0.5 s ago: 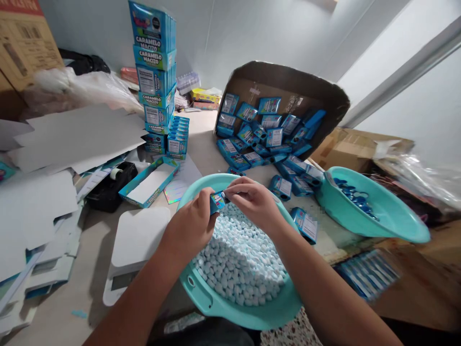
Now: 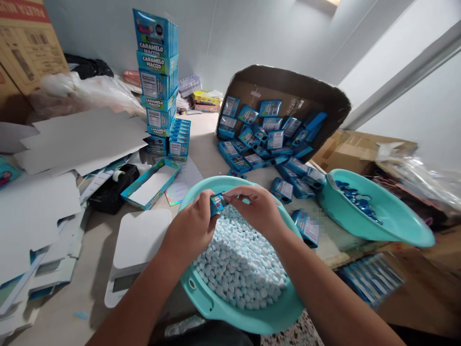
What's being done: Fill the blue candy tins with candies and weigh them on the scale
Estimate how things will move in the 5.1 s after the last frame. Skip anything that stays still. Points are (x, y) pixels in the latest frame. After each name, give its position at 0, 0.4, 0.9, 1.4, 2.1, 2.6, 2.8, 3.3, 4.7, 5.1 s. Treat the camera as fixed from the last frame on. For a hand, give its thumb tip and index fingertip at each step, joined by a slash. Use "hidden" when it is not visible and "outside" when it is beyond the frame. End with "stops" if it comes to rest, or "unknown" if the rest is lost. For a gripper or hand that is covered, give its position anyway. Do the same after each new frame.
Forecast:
blue candy tin: (218, 203) (218, 204) (191, 184) (143, 220) stops
blue candy tin: (306, 228) (306, 228) (306, 228) (306, 228) (306, 228) (300, 223) (311, 211) (217, 200) (230, 210) (228, 200)
left hand: (212, 214)/(214, 198) (212, 214)/(215, 198) (197, 197)/(177, 178) (134, 224)/(122, 192) (191, 137)/(183, 137) unknown
right hand: (226, 194)/(222, 196) (236, 203)/(219, 201) (231, 193)/(222, 191) unknown

